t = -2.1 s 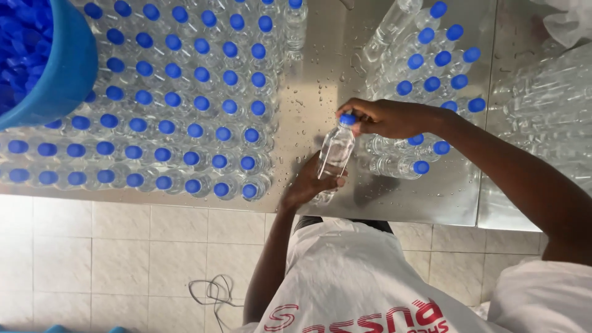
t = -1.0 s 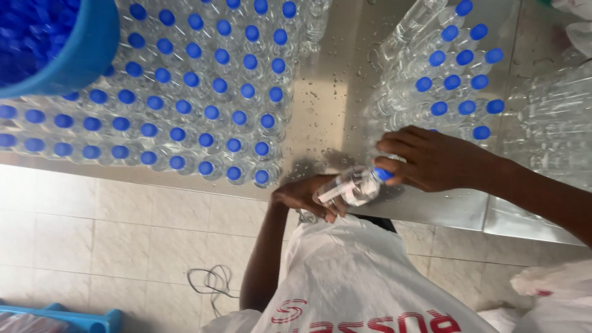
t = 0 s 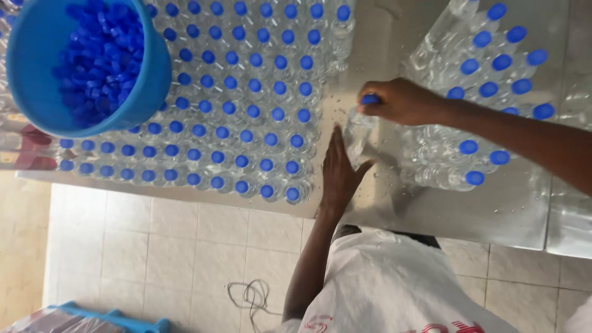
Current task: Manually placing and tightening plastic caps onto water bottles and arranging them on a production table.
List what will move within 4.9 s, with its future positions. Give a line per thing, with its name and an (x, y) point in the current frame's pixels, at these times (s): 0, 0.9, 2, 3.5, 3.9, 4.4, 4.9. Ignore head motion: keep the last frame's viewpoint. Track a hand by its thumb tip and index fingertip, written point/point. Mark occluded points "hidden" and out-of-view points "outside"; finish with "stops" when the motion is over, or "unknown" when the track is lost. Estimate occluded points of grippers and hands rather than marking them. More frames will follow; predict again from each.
clear water bottle with blue cap: (361, 128) (341, 57) stops
clear water bottle with blue cap: (444, 35) (439, 33) (373, 175) (384, 178) (349, 136) (334, 83) (333, 84)
left hand: (376, 162)/(337, 123) (359, 190)/(342, 163) (377, 203)/(367, 159) (370, 206)/(366, 166) (365, 160)/(331, 129) (379, 186)/(358, 152) (383, 185)/(369, 154)
right hand: (364, 114)/(363, 103) (437, 2)/outside (394, 162)/(393, 148) (397, 150)/(420, 165) (348, 121)/(350, 112) (330, 77)/(334, 57) (443, 106)/(454, 94)

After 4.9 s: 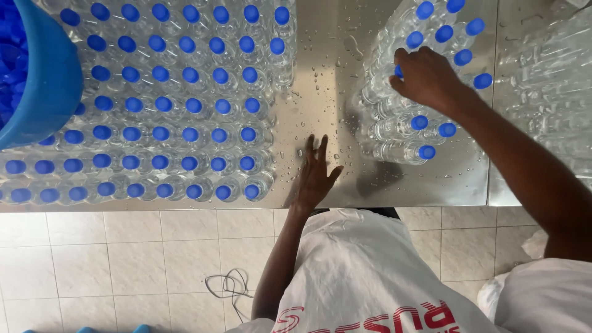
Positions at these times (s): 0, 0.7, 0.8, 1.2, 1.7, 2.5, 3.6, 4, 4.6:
clear water bottle with blue cap: (382, 87) (315, 141) (312, 142) (319, 145) (320, 144) (332, 183) (332, 215) (346, 174) (287, 108)
left hand: (342, 167)/(324, 136) (335, 157)/(311, 143) (330, 158)/(309, 146) (343, 160)/(313, 148) (343, 158)/(313, 146) (329, 215)/(340, 187) (319, 245)/(340, 231) (340, 208)/(337, 175) (330, 168)/(295, 139)
right hand: (391, 82)/(401, 68) (350, 109)/(347, 90) (353, 117)/(350, 102) (348, 126)/(343, 114) (352, 126)/(348, 116) (358, 167)/(354, 154) (362, 211)/(362, 180) (355, 140)/(370, 144) (282, 98)/(283, 84)

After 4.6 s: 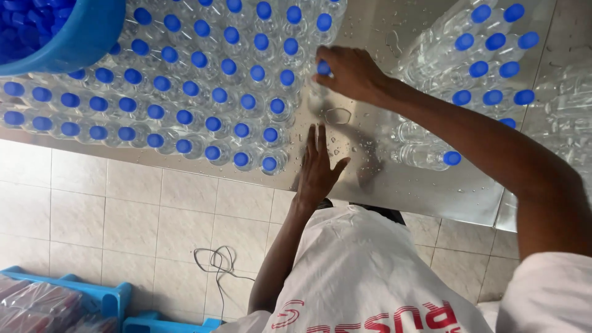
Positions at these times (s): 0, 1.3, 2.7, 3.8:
clear water bottle with blue cap: (320, 90) (316, 76) stops
clear water bottle with blue cap: (421, 129) (343, 142) (348, 177) (321, 134)
left hand: (350, 159)/(321, 123) (351, 161)/(347, 147) (345, 207)/(356, 173) (343, 142)/(308, 120)
right hand: (317, 80)/(320, 66) (387, 122)/(384, 105) (379, 160)/(382, 152) (332, 120)/(341, 107)

